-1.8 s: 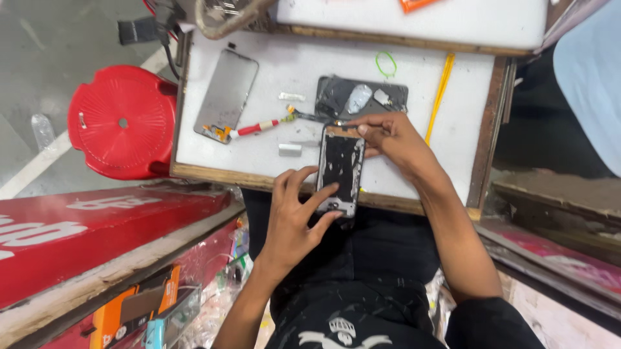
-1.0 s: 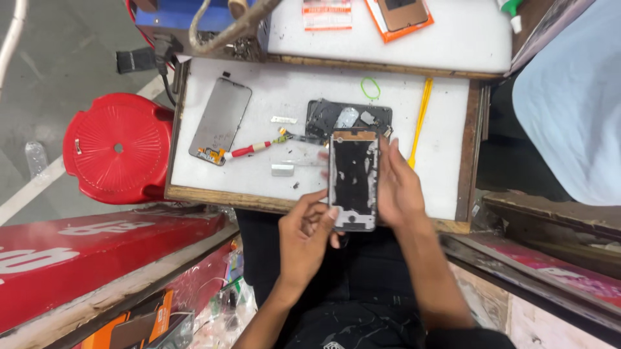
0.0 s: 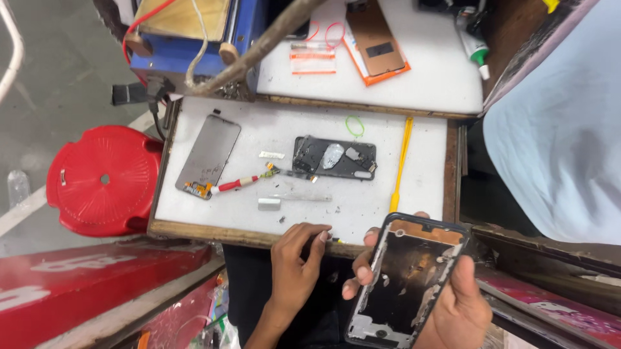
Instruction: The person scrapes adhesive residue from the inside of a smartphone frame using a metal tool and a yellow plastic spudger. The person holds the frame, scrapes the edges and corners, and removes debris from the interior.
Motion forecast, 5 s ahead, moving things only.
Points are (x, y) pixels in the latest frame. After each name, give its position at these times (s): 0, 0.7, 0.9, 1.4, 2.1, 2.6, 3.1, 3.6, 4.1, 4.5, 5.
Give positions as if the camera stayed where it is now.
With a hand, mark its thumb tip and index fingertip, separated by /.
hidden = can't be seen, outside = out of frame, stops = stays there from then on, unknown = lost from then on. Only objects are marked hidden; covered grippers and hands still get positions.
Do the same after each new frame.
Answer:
smartphone frame without screen: (408, 284) (481, 239) (485, 247) (420, 261) (350, 239) (338, 227) (339, 236) (340, 233) (335, 229) (340, 230) (342, 229)
yellow plastic brush tool: (402, 165) (402, 165) (403, 168) (326, 204) (225, 213) (308, 193) (307, 198) (299, 197) (274, 205) (257, 200) (287, 200)
left hand: (324, 232)/(327, 227) (387, 228)/(383, 214) (409, 197)/(398, 194) (314, 216)/(302, 211) (242, 213)/(233, 204) (327, 195)/(335, 186) (315, 202)/(322, 197) (306, 200)/(313, 193) (298, 198)/(302, 191) (287, 197)/(289, 189) (302, 198)/(303, 196)
right hand: (471, 254)/(413, 213) (549, 243)/(496, 200) (557, 253)/(503, 211) (482, 248)/(423, 206) (382, 214)/(344, 195) (338, 209)/(340, 185) (337, 215)/(336, 194) (339, 214)/(339, 193) (337, 215)/(330, 199) stops

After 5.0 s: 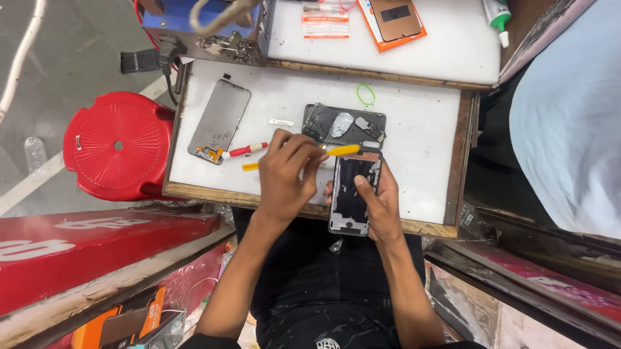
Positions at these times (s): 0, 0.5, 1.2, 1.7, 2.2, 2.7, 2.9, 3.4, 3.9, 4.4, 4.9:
smartphone frame without screen: (355, 192) (356, 200) (350, 199) (356, 194) (361, 183) (365, 175) (362, 174) (363, 171) (366, 168) (375, 165) (386, 159)
yellow plastic brush tool: (302, 158) (299, 164) (288, 164) (294, 175) (295, 181) (292, 195) (297, 173) (298, 172) (298, 182) (299, 195) (308, 208)
left hand: (315, 160)/(316, 157) (315, 168)/(315, 163) (303, 174)/(304, 170) (305, 185)/(310, 179) (306, 189)/(312, 184) (304, 197)/(309, 193) (310, 178)/(309, 176) (313, 177)/(311, 176) (310, 191)/(311, 188) (314, 198)/(313, 197) (322, 203)/(319, 200)
right hand: (354, 177)/(346, 163) (356, 180)/(349, 165) (354, 180)/(345, 159) (364, 172)/(354, 147) (363, 165)/(359, 139) (368, 157)/(367, 131) (366, 159)/(366, 130) (368, 160)/(371, 131) (373, 156)/(376, 128) (381, 151)/(386, 123) (404, 146)/(415, 114)

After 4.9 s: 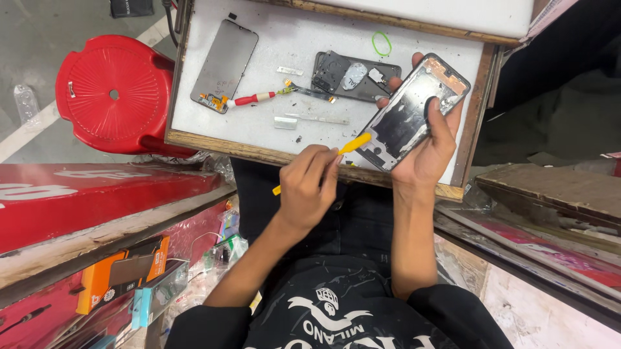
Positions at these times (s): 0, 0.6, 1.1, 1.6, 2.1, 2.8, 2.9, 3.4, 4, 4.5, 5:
smartphone frame without screen: (409, 113) (409, 110) (410, 110) (409, 114) (411, 112) (411, 115) (401, 113) (376, 128) (386, 111) stops
yellow plastic brush tool: (322, 164) (344, 184) (320, 158) (329, 161) (316, 160) (316, 166) (324, 159) (303, 99) (332, 140) (327, 135) (317, 115)
left hand: (336, 160)/(334, 156) (353, 168)/(350, 167) (339, 156)/(338, 152) (335, 159)/(334, 151) (324, 166)/(324, 147) (360, 169)/(353, 148) (356, 155)/(354, 142) (327, 110)/(321, 88) (315, 142)/(347, 113) (314, 145)/(342, 116) (309, 137)/(335, 107)
right hand: (433, 99)/(448, 63) (435, 99)/(450, 63) (438, 99)/(447, 63) (476, 103)/(457, 57) (481, 105)/(463, 69) (488, 112)/(467, 72) (482, 112)/(459, 65) (420, 132)/(358, 99) (405, 142)/(387, 78) (407, 144)/(381, 80) (407, 144)/(380, 81)

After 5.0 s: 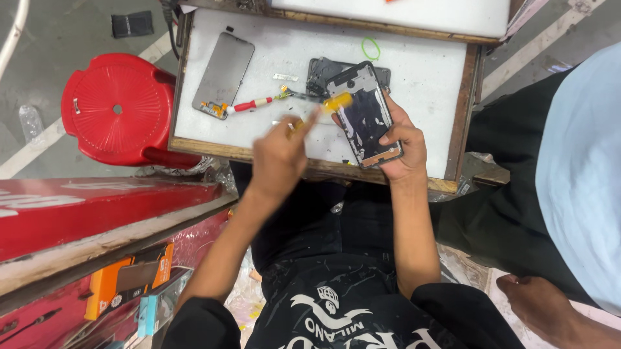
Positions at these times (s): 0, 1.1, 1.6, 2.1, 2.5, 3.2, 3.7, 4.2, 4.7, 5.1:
smartphone frame without screen: (365, 115) (369, 109) (369, 111) (368, 115) (394, 93) (405, 94) (380, 107) (371, 112) (367, 115) (374, 117)
yellow plastic brush tool: (305, 120) (322, 155) (324, 163) (321, 165) (329, 157) (366, 177) (337, 119) (335, 146) (374, 129) (237, 118)
left hand: (299, 142)/(320, 111) (315, 163)/(339, 136) (317, 167)/(341, 140) (318, 165)/(341, 138) (322, 176)/(339, 148) (354, 184)/(367, 154) (333, 150)/(359, 116) (349, 138)/(351, 113) (363, 123)/(368, 113) (272, 117)/(266, 125)
right hand: (390, 142)/(361, 87) (393, 137)/(363, 78) (391, 141)/(364, 85) (392, 141)/(362, 83) (404, 117)/(404, 62) (430, 102)/(420, 66) (420, 98)/(380, 71) (408, 99)/(377, 75) (399, 105)/(383, 81) (409, 104)/(383, 76)

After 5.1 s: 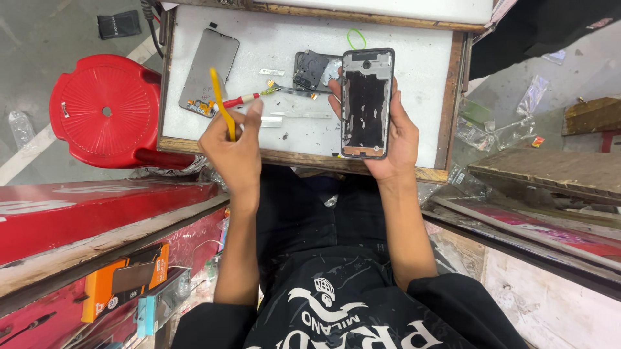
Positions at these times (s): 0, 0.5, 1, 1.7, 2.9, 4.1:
yellow plastic brush tool: (224, 111) (350, 123) (310, 126) (331, 144) (345, 144) (364, 172)
left hand: (261, 108)/(255, 116) (348, 130)/(350, 112) (317, 127)/(320, 129) (334, 146)/(335, 132) (335, 141)/(338, 125) (346, 153)/(350, 147)
right hand: (401, 89)/(375, 60) (383, 96)/(366, 66) (394, 91)/(368, 63) (392, 94)/(363, 66) (395, 96)/(362, 72) (396, 98)/(367, 69)

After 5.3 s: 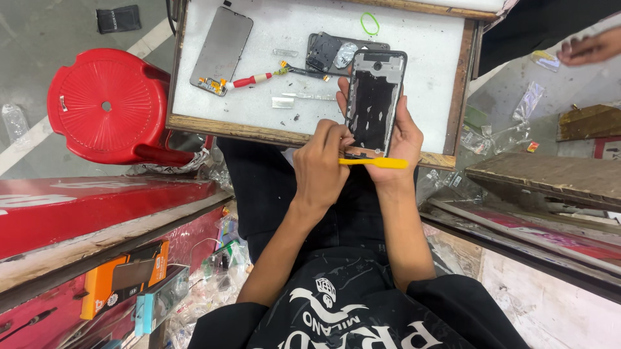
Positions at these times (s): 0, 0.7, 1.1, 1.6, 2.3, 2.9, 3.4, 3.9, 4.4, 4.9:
smartphone frame without screen: (374, 105) (381, 101) (388, 100) (392, 98) (375, 112) (365, 128) (363, 131) (362, 132) (368, 126) (371, 123)
yellow plastic brush tool: (357, 162) (309, 126) (315, 118) (353, 164) (341, 156) (280, 104) (298, 115) (305, 110) (309, 138) (327, 162)
left hand: (346, 143)/(344, 138) (348, 133)/(348, 137) (327, 148)/(326, 120) (341, 183)/(355, 152) (325, 167)/(348, 140) (274, 124)/(299, 90) (287, 132)/(313, 99) (290, 128)/(317, 98) (298, 154)/(324, 129) (310, 164)/(337, 143)
right hand: (409, 94)/(373, 68) (415, 92)/(378, 65) (423, 92)/(390, 64) (428, 91)/(408, 61) (411, 96)/(368, 77) (391, 109)/(366, 80) (374, 134)/(356, 86) (374, 141)/(351, 89) (383, 142)/(361, 78) (385, 136)/(364, 74)

